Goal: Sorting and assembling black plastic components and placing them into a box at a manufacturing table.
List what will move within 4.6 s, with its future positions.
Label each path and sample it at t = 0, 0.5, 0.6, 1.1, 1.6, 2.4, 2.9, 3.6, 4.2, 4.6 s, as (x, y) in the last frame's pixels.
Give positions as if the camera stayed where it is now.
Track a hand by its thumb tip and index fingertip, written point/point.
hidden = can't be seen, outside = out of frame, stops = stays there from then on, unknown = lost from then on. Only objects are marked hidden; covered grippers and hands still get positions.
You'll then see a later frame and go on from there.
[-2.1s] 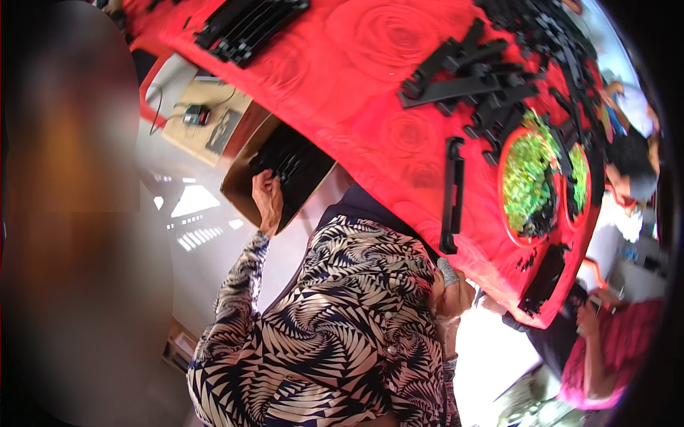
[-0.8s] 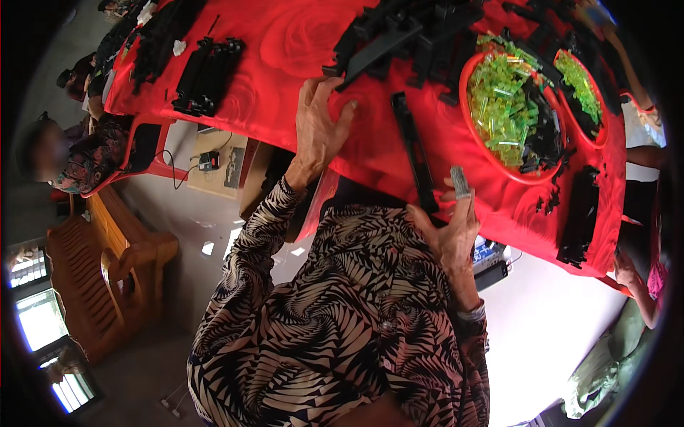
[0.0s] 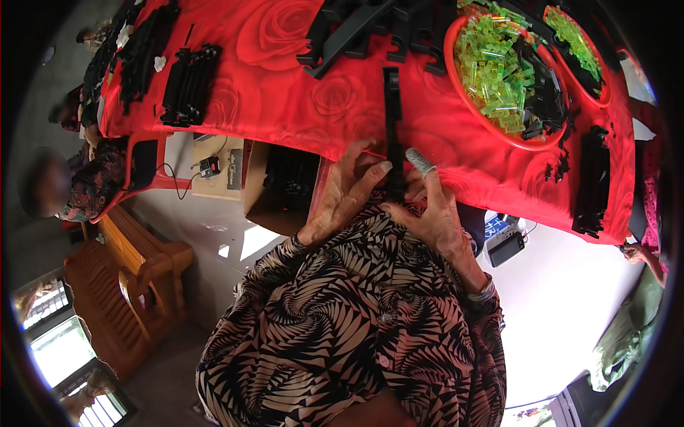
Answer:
long black plastic bracket: (393, 130) (406, 119) stops
left hand: (386, 169)/(377, 146) (402, 165)/(388, 134) (404, 166)/(395, 143) (340, 61)/(309, 29) (358, 43)/(333, 20) (432, 74)/(467, 18) (424, 69)/(453, 13) (421, 59)/(447, 9) (475, 104)/(475, 77) (460, 191)/(459, 166)
right hand: (385, 206)/(414, 152) (395, 194)/(414, 153) (402, 183)/(420, 153) (411, 188)/(432, 167) (410, 188)/(429, 166) (406, 184)/(428, 155) (412, 178)/(434, 150) (432, 176)/(454, 154) (460, 201)/(469, 189) (483, 222)/(472, 203)

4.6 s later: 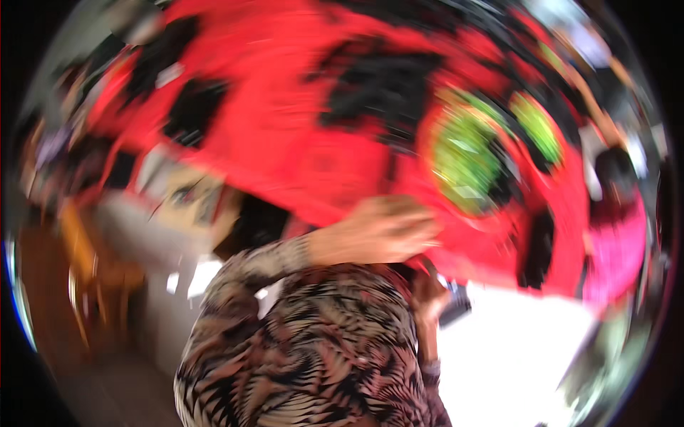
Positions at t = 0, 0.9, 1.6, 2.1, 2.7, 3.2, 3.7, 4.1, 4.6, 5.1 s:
left hand: (427, 248)/(429, 228) (395, 264)/(398, 255) (335, 249)/(339, 243) (348, 262)/(353, 251) (319, 259)/(319, 256) (311, 251)/(322, 258) (324, 234)/(328, 246) (339, 222)/(341, 235) (314, 211)/(318, 220) (317, 213)/(322, 219)
right hand: (440, 279)/(431, 263) (420, 261)/(428, 247) (416, 258)/(426, 246) (427, 279)/(433, 267) (451, 271)/(453, 263) (478, 309)/(480, 303) (463, 318)/(466, 314) (456, 264)/(456, 263) (443, 248)/(444, 246) (448, 284)/(451, 281)

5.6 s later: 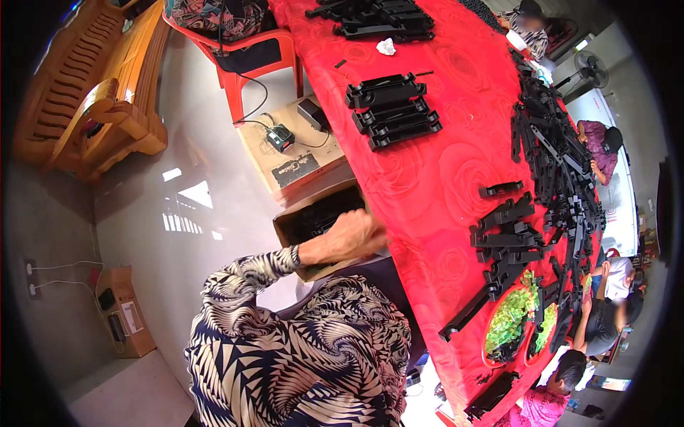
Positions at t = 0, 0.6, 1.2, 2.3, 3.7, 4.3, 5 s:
left hand: (384, 242)/(376, 232) (401, 140)/(407, 125) (390, 130)/(399, 119) (307, 197)/(304, 193) (303, 165)/(297, 160) (398, 168)/(396, 164) (487, 189)/(487, 172)
right hand: (408, 377)/(410, 376) (398, 382)/(400, 384) (403, 380)/(406, 376) (411, 350)/(412, 347) (405, 328)/(408, 323) (402, 321)/(402, 318) (414, 325)/(413, 322)

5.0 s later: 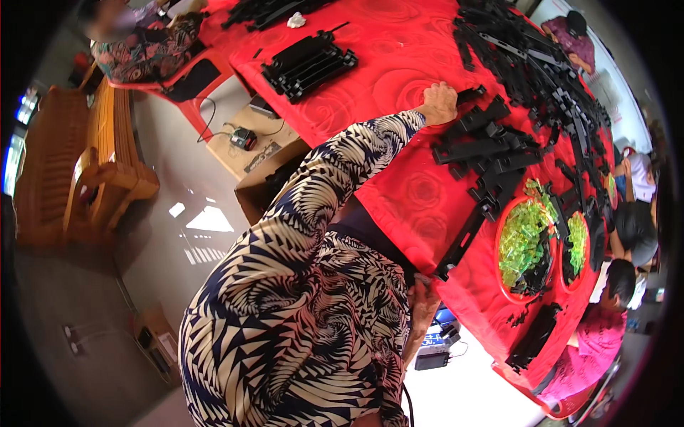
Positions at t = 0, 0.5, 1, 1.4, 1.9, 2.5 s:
long black plastic bracket: (463, 97) (457, 100) (475, 137) (464, 181) (442, 197) (441, 187)
left hand: (454, 112)/(448, 95) (436, 120)/(433, 103) (442, 155)/(444, 133) (435, 194)/(438, 171) (426, 218)/(428, 194) (413, 202)/(426, 181)
right hand: (418, 279)/(417, 276) (416, 278)/(415, 276) (415, 278)/(414, 274) (413, 296)/(416, 284) (420, 305)/(419, 297) (424, 291)/(421, 284)

